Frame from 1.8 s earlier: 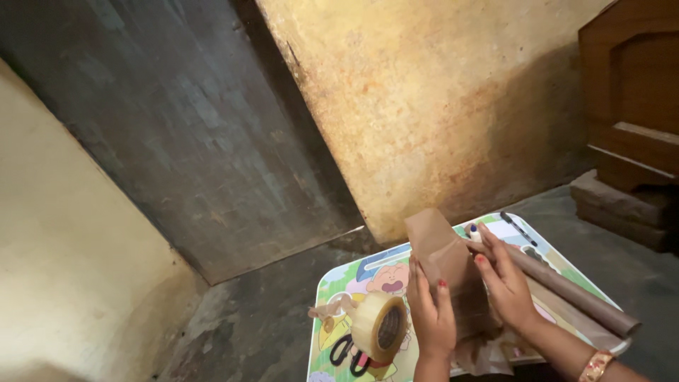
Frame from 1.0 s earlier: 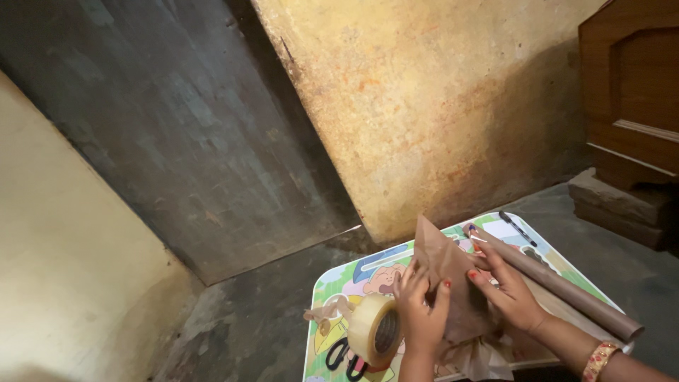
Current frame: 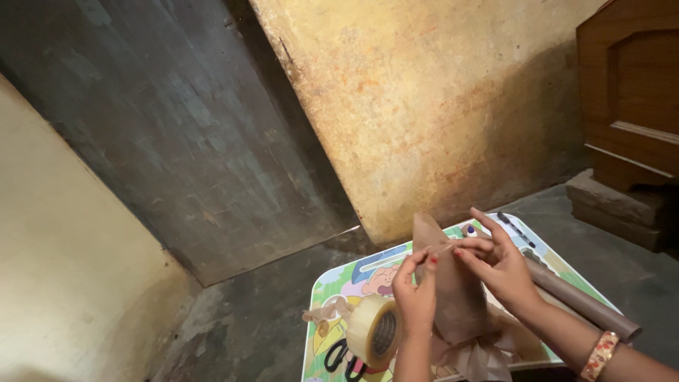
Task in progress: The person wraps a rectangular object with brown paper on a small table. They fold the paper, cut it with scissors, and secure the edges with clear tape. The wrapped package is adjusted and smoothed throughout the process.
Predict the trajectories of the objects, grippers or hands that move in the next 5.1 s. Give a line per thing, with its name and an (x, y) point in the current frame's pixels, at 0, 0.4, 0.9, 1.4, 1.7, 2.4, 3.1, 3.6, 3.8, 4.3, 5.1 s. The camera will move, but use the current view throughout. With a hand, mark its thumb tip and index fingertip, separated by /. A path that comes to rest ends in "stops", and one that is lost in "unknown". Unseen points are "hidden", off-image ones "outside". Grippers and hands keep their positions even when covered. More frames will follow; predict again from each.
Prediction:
left hand: (434, 258)/(431, 255) (448, 274)/(433, 275) (443, 282)/(426, 275) (444, 271)/(435, 274) (440, 267)/(437, 267) (436, 264)/(426, 265) (435, 250)/(433, 253) (425, 246)/(433, 253) (425, 246)/(431, 254) (427, 255)/(428, 260) (452, 260)/(426, 246)
right hand: (463, 254)/(473, 212) (464, 269)/(471, 228) (466, 270)/(474, 233) (460, 270)/(466, 233) (459, 267)/(466, 230) (454, 264)/(466, 229) (453, 243)/(462, 208) (458, 240)/(457, 194) (456, 249)/(457, 194) (460, 255)/(451, 198) (463, 241)/(460, 189)

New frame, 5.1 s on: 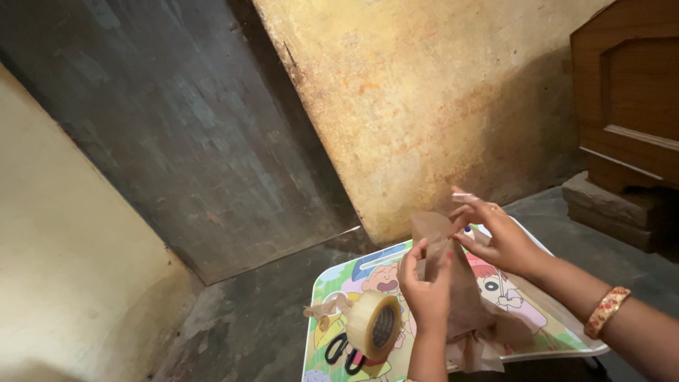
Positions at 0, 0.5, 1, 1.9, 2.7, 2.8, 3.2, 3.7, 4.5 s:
left hand: (448, 255)/(424, 241) (427, 250)/(419, 242) (432, 261)/(419, 256) (426, 262)/(427, 262) (433, 261)/(428, 260) (433, 257)/(430, 262) (427, 252)/(434, 254) (429, 248)/(427, 244) (441, 250)/(437, 243)
right hand: (459, 237)/(456, 187) (458, 255)/(479, 215) (462, 260)/(480, 224) (456, 265)/(474, 232) (461, 264)/(476, 231) (461, 262)/(477, 230) (456, 252)/(472, 220) stops

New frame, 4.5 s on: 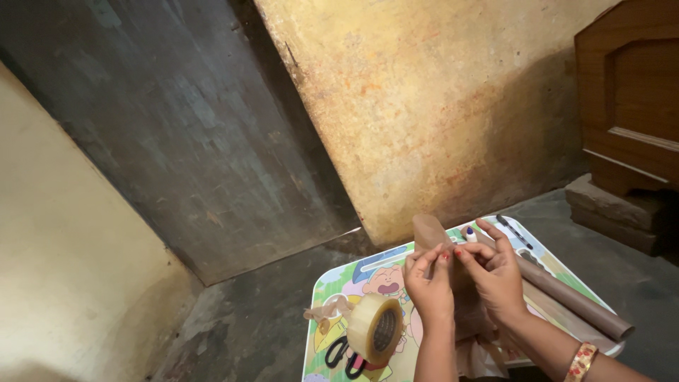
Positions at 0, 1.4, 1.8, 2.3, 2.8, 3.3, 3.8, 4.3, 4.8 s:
left hand: (445, 254)/(442, 246) (439, 253)/(439, 251) (437, 271)/(432, 264) (437, 280)/(436, 281) (433, 278)/(434, 278) (432, 272)/(435, 278) (435, 267)/(438, 275) (435, 266)/(430, 264) (444, 267)/(444, 266)
right hand: (462, 253)/(478, 222) (457, 251)/(465, 221) (467, 274)/(476, 247) (463, 277)/(465, 245) (462, 275)/(462, 244) (462, 271)/(464, 241) stops

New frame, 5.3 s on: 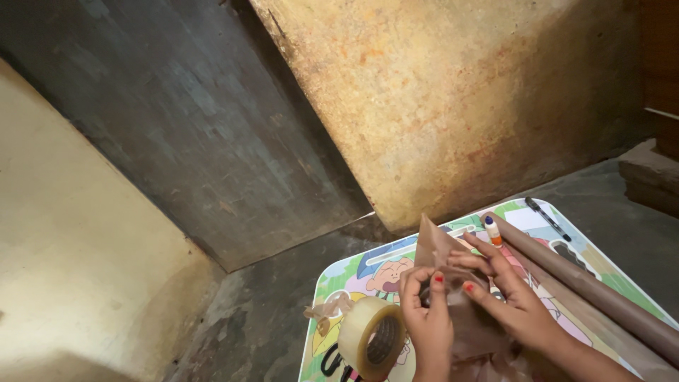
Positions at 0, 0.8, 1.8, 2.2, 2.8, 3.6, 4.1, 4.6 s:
box wrapped in brown paper: (465, 303) (466, 309) (465, 309) (462, 307) (458, 308) (450, 301) (444, 319) (445, 313)
left hand: (439, 276)/(438, 275) (439, 273)/(438, 270) (437, 276)/(416, 262) (437, 265)/(423, 242) (422, 224)/(417, 233) (412, 280)/(406, 271) (395, 270)/(404, 244) (405, 274)/(427, 245)
right hand: (468, 287)/(464, 240) (472, 286)/(471, 245) (472, 285)/(464, 240) (476, 285)/(465, 241) (472, 287)/(463, 239) (472, 274)/(472, 217) (451, 235)/(446, 186) (464, 248)/(436, 199)

